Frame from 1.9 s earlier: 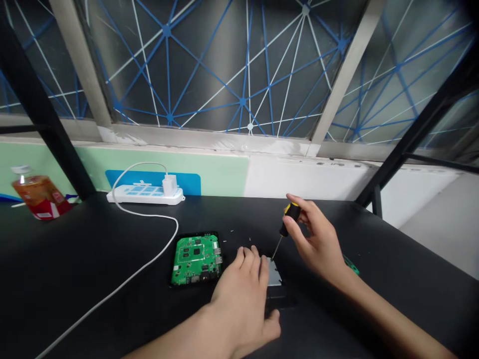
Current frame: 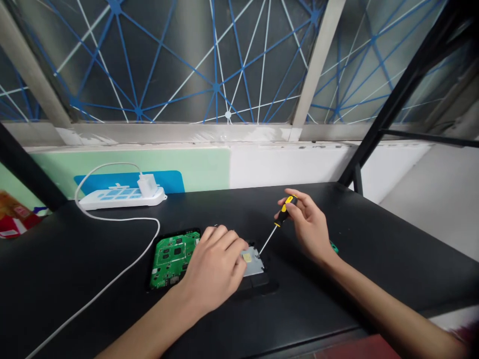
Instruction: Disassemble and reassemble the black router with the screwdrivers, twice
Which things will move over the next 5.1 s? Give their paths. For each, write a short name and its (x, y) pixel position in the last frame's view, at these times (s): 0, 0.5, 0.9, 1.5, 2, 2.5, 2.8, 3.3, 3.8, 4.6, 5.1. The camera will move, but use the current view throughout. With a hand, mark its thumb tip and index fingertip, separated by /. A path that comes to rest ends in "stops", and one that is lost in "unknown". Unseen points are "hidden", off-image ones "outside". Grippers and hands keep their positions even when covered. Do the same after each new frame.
yellow and black screwdriver: (279, 220) (280, 223) (278, 223) (277, 223) (277, 224) (278, 224) (278, 224) (278, 224) (279, 224) (280, 234) (272, 232)
left hand: (236, 250)/(247, 254) (242, 256)/(250, 261) (246, 261)/(252, 267) (251, 270)/(265, 273) (252, 271)/(263, 273) (251, 272)/(263, 274) (254, 276)/(264, 274) (258, 275)/(263, 274) (259, 276)/(264, 272) (261, 283)/(257, 250) (258, 309)/(251, 242)
right hand: (286, 201)/(285, 192) (284, 203)/(280, 194) (280, 204)/(277, 195) (278, 203)/(277, 195) (279, 203)/(277, 195) (279, 203)/(277, 194) (279, 204)/(277, 196) (280, 204)/(278, 195) (281, 204)/(280, 194) (285, 219)/(281, 204) (269, 226)/(263, 201)

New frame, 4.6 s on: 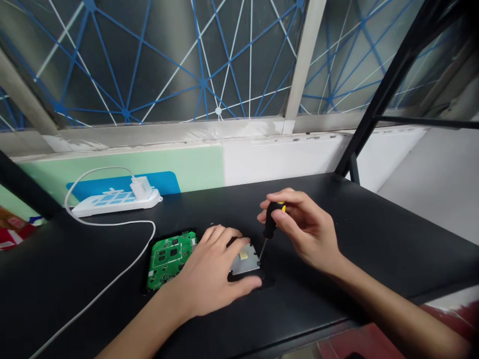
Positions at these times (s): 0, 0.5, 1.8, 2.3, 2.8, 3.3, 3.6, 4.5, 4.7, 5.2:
yellow and black screwdriver: (269, 229) (261, 229) (268, 229) (265, 230) (266, 232) (268, 229) (267, 219) (264, 228) (266, 223) (265, 220)
left hand: (257, 279)/(252, 246) (254, 305)/(246, 239) (255, 301)/(250, 246) (255, 301)/(250, 248) (256, 301)/(250, 245) (256, 298)/(247, 241) (255, 299)/(245, 239) (254, 299)/(244, 239) (254, 298)/(244, 239) (255, 298)/(248, 238)
right hand: (275, 214)/(270, 199) (260, 222)/(251, 197) (267, 229)/(256, 212) (263, 232)/(251, 211) (265, 233)/(251, 210) (267, 226)/(257, 206) (256, 220)/(257, 195) (268, 218)/(260, 201) (263, 218)/(260, 201) (262, 221)/(257, 196)

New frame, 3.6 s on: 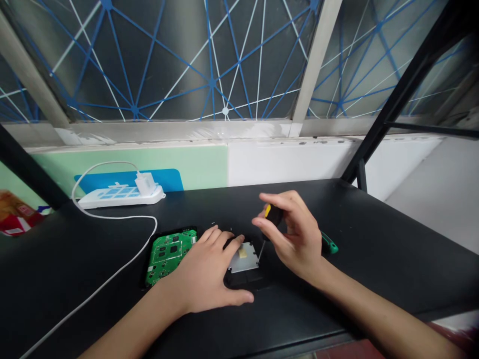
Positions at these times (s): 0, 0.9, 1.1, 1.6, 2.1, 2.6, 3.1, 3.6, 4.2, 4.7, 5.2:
yellow and black screwdriver: (269, 221) (266, 230) (268, 225) (267, 222) (246, 218) (231, 229) (255, 218) (255, 219) stops
left hand: (253, 301)/(246, 241) (252, 302)/(245, 240) (252, 301)/(245, 240) (253, 301)/(249, 240) (195, 214)/(194, 202) (195, 222)/(195, 212) (200, 229)/(202, 218) (206, 236)/(209, 224) (206, 237)/(209, 224) (207, 239)/(212, 227) (222, 266)/(225, 265)
right hand: (258, 221)/(260, 197) (271, 220)/(263, 202) (265, 220)/(264, 203) (265, 223)/(261, 197) (259, 213)/(263, 197) (240, 228)/(243, 215) (264, 200)/(264, 190) (264, 201)/(262, 193) (264, 202)/(263, 196) stops

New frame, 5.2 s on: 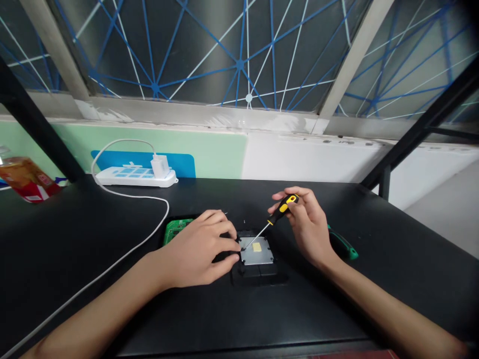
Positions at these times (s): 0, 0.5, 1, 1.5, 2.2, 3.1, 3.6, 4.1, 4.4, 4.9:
yellow and black screwdriver: (275, 216) (277, 216) (275, 216) (275, 216) (261, 217) (255, 216) (255, 218) (260, 215) (254, 216) (255, 214)
right hand: (289, 200)/(287, 193) (292, 197)/(289, 190) (290, 199)/(288, 191) (291, 200)/(288, 192) (273, 210)/(265, 188) (246, 218)/(244, 195) (245, 224)/(246, 199) (250, 218)/(255, 192) (260, 213)/(265, 176) (257, 212)/(261, 178)

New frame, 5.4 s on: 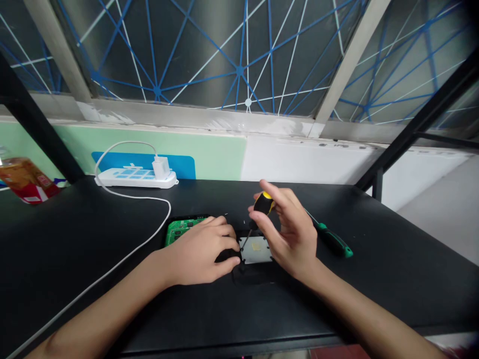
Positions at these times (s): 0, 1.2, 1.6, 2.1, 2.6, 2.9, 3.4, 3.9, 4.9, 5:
yellow and black screwdriver: (257, 213) (258, 220) (259, 219) (255, 215) (255, 213) (252, 216) (284, 198) (284, 203) (295, 205) (297, 206)
black router cover with metal plate: (256, 253) (256, 254) (256, 254) (256, 254) (256, 254) (254, 255) (256, 253) (258, 254) (306, 251) (307, 253)
left hand: (239, 261)/(239, 258) (239, 260)/(239, 257) (238, 260)/(238, 257) (239, 260)/(239, 258) (244, 293)/(248, 231) (245, 292)/(246, 236) (241, 291)/(243, 235) (243, 289)/(244, 233) (300, 283)/(294, 232) (301, 279)/(294, 226)
right hand: (254, 215)/(261, 184) (270, 210)/(257, 185) (245, 223)/(250, 198) (248, 220)/(249, 197) (247, 219)/(251, 193) (240, 222)/(245, 197) (275, 186)/(279, 172) (281, 205)/(279, 200) (288, 193)/(283, 187) (288, 194)/(283, 187)

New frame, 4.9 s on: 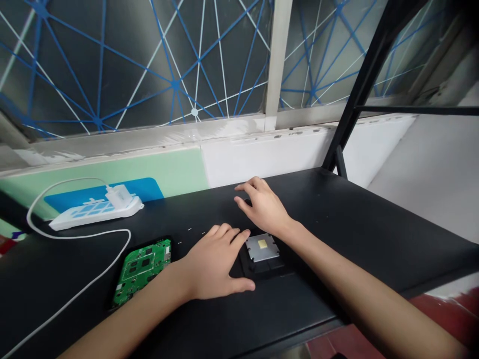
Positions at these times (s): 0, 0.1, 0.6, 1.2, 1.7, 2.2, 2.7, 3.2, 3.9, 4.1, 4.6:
router base with green circuit board: (144, 271) (144, 271) (146, 269) (153, 290) (202, 267) (210, 261) (208, 261) (208, 259) stops
left hand: (256, 287)/(251, 234) (254, 284)/(249, 229) (144, 276)/(152, 228) (131, 337)/(154, 255) (194, 309)/(199, 237) (201, 304)/(201, 232) (198, 301)/(199, 232) (197, 298)/(198, 230) (198, 299)/(196, 229) (198, 300)/(198, 233) (196, 298)/(196, 235)
right hand: (239, 197)/(236, 190) (239, 197)/(236, 190) (237, 199)/(235, 193) (235, 202)/(233, 196) (234, 205)/(231, 198) (230, 212)/(226, 205) (217, 261)/(219, 231) (230, 294)/(224, 249) (227, 293)/(224, 250) (226, 295)/(224, 249) (227, 267)/(210, 233)

